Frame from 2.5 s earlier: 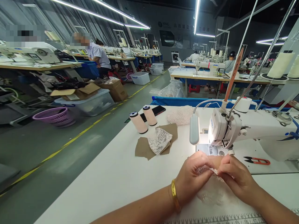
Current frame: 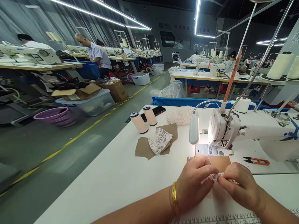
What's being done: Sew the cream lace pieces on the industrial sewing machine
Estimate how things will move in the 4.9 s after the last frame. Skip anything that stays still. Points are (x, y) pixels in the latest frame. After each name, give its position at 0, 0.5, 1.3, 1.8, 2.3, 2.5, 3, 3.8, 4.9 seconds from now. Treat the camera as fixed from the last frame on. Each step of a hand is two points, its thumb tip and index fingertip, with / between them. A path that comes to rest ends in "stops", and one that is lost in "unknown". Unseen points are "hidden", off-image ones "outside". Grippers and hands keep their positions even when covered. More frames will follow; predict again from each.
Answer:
cream lace piece: (215, 185) (216, 186) (220, 195) (213, 188) (214, 183) (213, 183) (215, 178) (215, 173) (213, 158)
left hand: (209, 175)/(218, 175) (208, 173)/(215, 175) (217, 188)/(219, 190) (207, 169)/(208, 165) (209, 170)/(210, 169) (209, 169)/(210, 168) (209, 169)/(209, 167) (211, 168)/(210, 164) unknown
right hand: (223, 183)/(218, 184) (223, 181)/(217, 184) (226, 187)/(222, 190) (212, 159)/(215, 165) (218, 160)/(214, 159) (218, 162)/(211, 163) (220, 159)/(211, 158) (220, 156)/(211, 153) (219, 156)/(215, 157)

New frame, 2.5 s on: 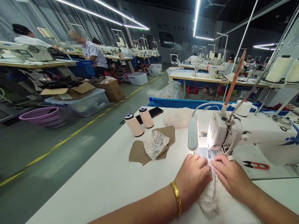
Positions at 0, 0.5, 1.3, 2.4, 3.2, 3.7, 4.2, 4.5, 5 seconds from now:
cream lace piece: (213, 190) (214, 185) (215, 178) (213, 164) (213, 164) (213, 162) (212, 166) (211, 164) (211, 157)
right hand: (218, 167)/(211, 168) (220, 164)/(210, 163) (220, 160)/(211, 157) (219, 161)/(215, 162) (218, 160)/(217, 166) (219, 164)/(217, 168) (221, 179)/(218, 185) (220, 174)/(218, 181) (220, 165)/(217, 167)

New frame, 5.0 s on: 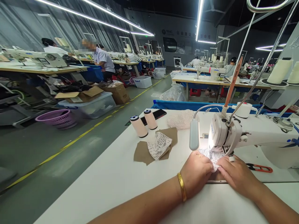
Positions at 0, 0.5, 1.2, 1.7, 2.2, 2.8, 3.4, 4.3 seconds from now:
cream lace piece: (213, 159) (213, 158) (210, 159) (210, 154) (209, 153) (207, 150) (205, 154) (214, 178)
left hand: (211, 168)/(210, 175) (213, 168)/(212, 175) (210, 176)/(214, 180) (208, 169)/(212, 172) (207, 167)/(209, 171) (209, 163)/(209, 166) (207, 164)/(199, 165) (209, 175)/(210, 178)
right hand: (222, 166)/(218, 169) (221, 168)/(214, 172) (222, 177)/(214, 180) (222, 171)/(212, 170) (225, 168)/(214, 168) (225, 165)/(214, 162) (225, 167)/(213, 164) (224, 176)/(218, 183)

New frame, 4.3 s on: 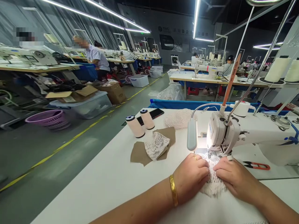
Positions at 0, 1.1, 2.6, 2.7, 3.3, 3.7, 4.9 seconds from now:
cream lace piece: (213, 177) (210, 163) (207, 148) (206, 148) (195, 175) (197, 192) (210, 198)
left hand: (208, 174)/(208, 177) (207, 173)/(211, 177) (205, 162)/(208, 163) (204, 163)/(208, 159) (194, 158)/(191, 160) (192, 161)/(191, 164) (207, 169)/(209, 174)
right hand: (223, 175)/(217, 182) (223, 172)/(213, 176) (223, 164)/(211, 155) (223, 164)/(211, 155) (213, 183)/(198, 178) (208, 213)/(201, 216) (216, 173)/(216, 181)

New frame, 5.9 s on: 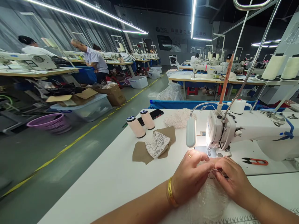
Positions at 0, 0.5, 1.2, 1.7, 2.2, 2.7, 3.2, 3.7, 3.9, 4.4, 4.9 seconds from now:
cream lace piece: (209, 194) (209, 194) (211, 195) (236, 221) (221, 190) (218, 190) (218, 179) (217, 173) (217, 172) (216, 173) (216, 157)
left hand: (204, 165)/(214, 167) (205, 164)/(208, 169) (204, 166)/(208, 171) (229, 213)/(228, 213) (208, 167)/(207, 172) (209, 166)/(207, 173) (208, 165)/(210, 167) (208, 165)/(208, 165) (208, 165)/(208, 165) (207, 165)/(207, 165) (205, 163)/(210, 161)
right hand: (217, 169)/(218, 175) (215, 169)/(218, 176) (218, 170)/(214, 173) (233, 209)/(239, 216) (215, 163)/(218, 166) (217, 169)/(210, 171) (219, 163)/(211, 163) (219, 160)/(210, 157) (219, 159)/(210, 157) (218, 161)/(211, 158) (219, 156)/(216, 160)

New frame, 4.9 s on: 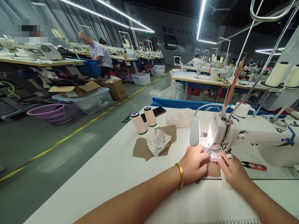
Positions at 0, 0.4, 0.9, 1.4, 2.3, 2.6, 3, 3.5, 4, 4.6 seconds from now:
cream lace piece: (216, 159) (215, 159) (213, 163) (214, 162) (213, 159) (212, 158) (206, 155) (208, 159) (207, 156) (206, 153)
left hand: (205, 164)/(209, 162) (210, 162)/(210, 163) (208, 171)/(211, 175) (207, 167)/(210, 170) (204, 158)/(207, 161) unknown
right hand: (219, 158)/(215, 162) (217, 159)/(215, 164) (214, 177)/(210, 175) (216, 171)/(211, 169) (216, 164)/(211, 156) (217, 164)/(211, 157) (219, 164)/(211, 161) (218, 165)/(211, 167) (218, 164)/(211, 166) (219, 165)/(210, 164)

